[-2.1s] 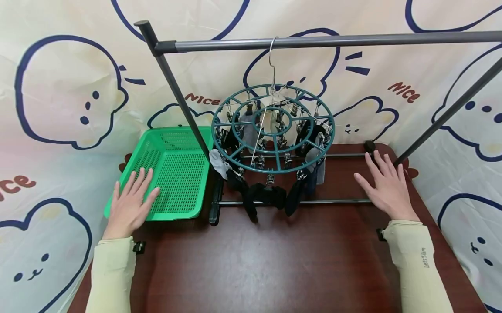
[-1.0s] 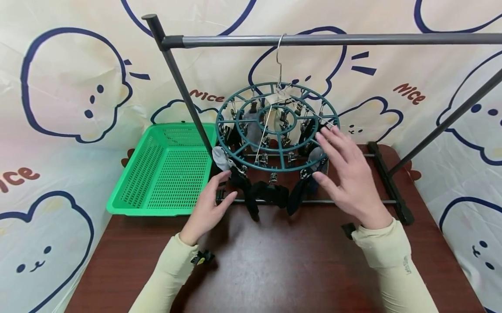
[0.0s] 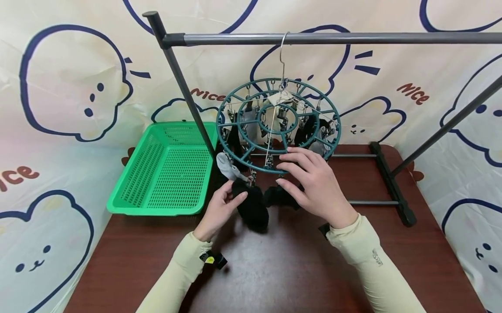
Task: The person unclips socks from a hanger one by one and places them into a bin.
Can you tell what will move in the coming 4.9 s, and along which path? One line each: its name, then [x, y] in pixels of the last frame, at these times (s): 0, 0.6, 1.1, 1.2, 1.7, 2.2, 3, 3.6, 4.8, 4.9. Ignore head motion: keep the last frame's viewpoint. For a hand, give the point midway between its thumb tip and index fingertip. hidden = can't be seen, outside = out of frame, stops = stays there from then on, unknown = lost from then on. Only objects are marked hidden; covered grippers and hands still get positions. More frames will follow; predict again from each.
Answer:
plain black sock: [253, 207] [260, 205] [261, 204] [260, 205] [254, 203] [253, 205] [258, 206] [258, 208] [242, 213] [239, 213]
left hand: [240, 193] [241, 200] [238, 202] [238, 202] [242, 200] [239, 202] [238, 204] [243, 204] [234, 210] [230, 209]
right hand: [272, 174] [282, 173] [278, 170] [276, 172] [255, 194] [250, 181] stops

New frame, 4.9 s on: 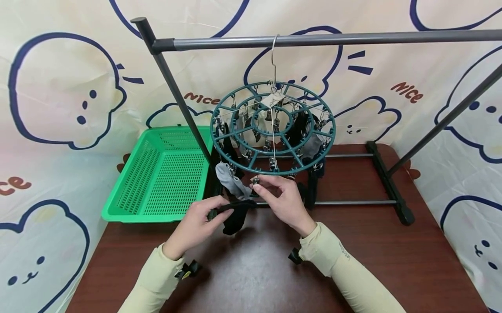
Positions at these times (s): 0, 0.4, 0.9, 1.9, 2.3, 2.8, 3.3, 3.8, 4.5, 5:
plain black sock: [235, 217] [218, 204] [180, 171] [154, 137] [143, 138] [170, 155] [187, 151] [192, 164] [195, 171] [195, 168]
left hand: [227, 213] [206, 200] [159, 168] [139, 123] [133, 126] [163, 141] [184, 152] [192, 165] [196, 172] [193, 170]

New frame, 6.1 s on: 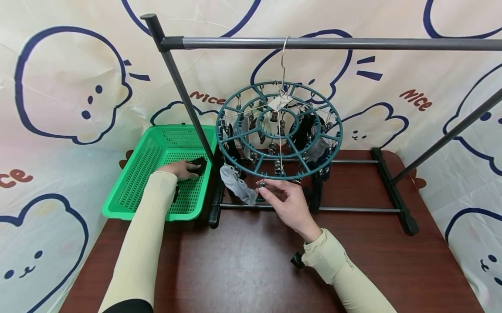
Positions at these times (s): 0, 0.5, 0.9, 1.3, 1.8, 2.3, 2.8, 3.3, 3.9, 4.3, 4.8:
plain black sock: [197, 166] [196, 167] [183, 169] stops
light grey sock: [237, 185] [237, 185] [237, 185] [237, 185] [246, 191] [259, 197] [265, 203] stops
left hand: [193, 170] [192, 169] [193, 160] [201, 170] [227, 184] [247, 199] [254, 201] stops
right hand: [255, 186] [256, 186] [258, 186] [263, 186] [275, 187] [285, 184] [299, 178] [279, 189] [260, 185] [259, 187] [258, 190]

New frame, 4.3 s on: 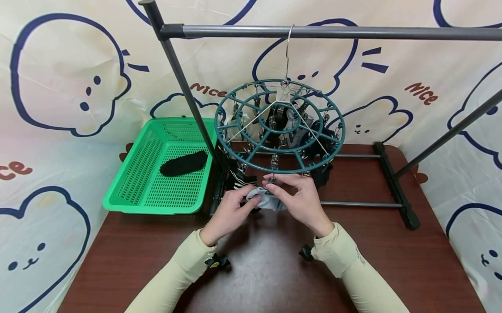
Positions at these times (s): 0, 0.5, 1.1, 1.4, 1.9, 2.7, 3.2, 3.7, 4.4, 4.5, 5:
light grey sock: [267, 201] [267, 201] [267, 206] [263, 207] [243, 195] [190, 150] [166, 136] [157, 134] [158, 135] [159, 136] [173, 139]
left hand: [258, 197] [258, 197] [256, 203] [254, 207] [229, 193] [174, 146] [151, 131] [144, 128] [148, 128] [149, 129] [165, 139]

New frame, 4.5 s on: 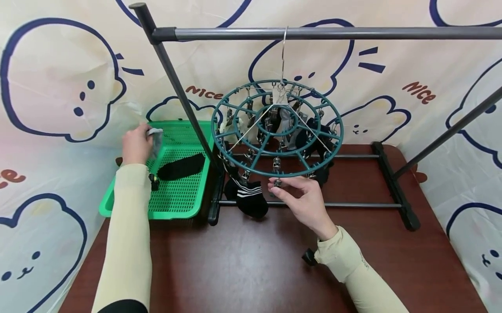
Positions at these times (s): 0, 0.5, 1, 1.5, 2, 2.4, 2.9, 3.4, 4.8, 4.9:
light grey sock: [155, 139] [170, 142] [184, 158] [184, 164] [183, 168] [187, 168] [187, 168] [187, 166] [176, 164] [176, 164]
left hand: [145, 132] [161, 142] [179, 156] [183, 162] [188, 168] [187, 169] [184, 167] [187, 170] [236, 193] [242, 195]
right hand: [267, 185] [267, 184] [268, 185] [268, 184] [266, 185] [266, 184] [268, 184] [268, 183] [282, 183] [284, 183]

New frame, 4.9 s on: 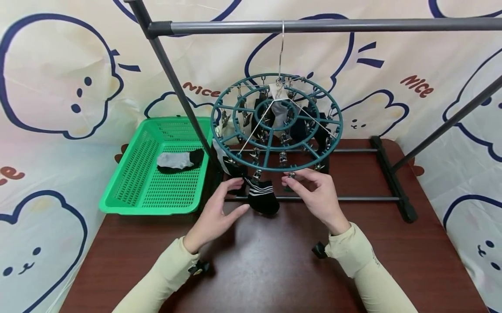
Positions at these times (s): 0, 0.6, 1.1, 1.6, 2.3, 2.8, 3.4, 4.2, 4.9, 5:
black sock with white stripes: [262, 197] [272, 205] [272, 205] [273, 205] [268, 202] [266, 202] [270, 205] [274, 207] [269, 212] [269, 214]
left hand: [240, 191] [255, 191] [265, 199] [266, 200] [265, 202] [266, 204] [268, 201] [269, 203] [268, 209] [267, 211]
right hand: [282, 178] [290, 174] [291, 172] [294, 166] [315, 174] [266, 178] [262, 178] [260, 183] [264, 178] [264, 177]

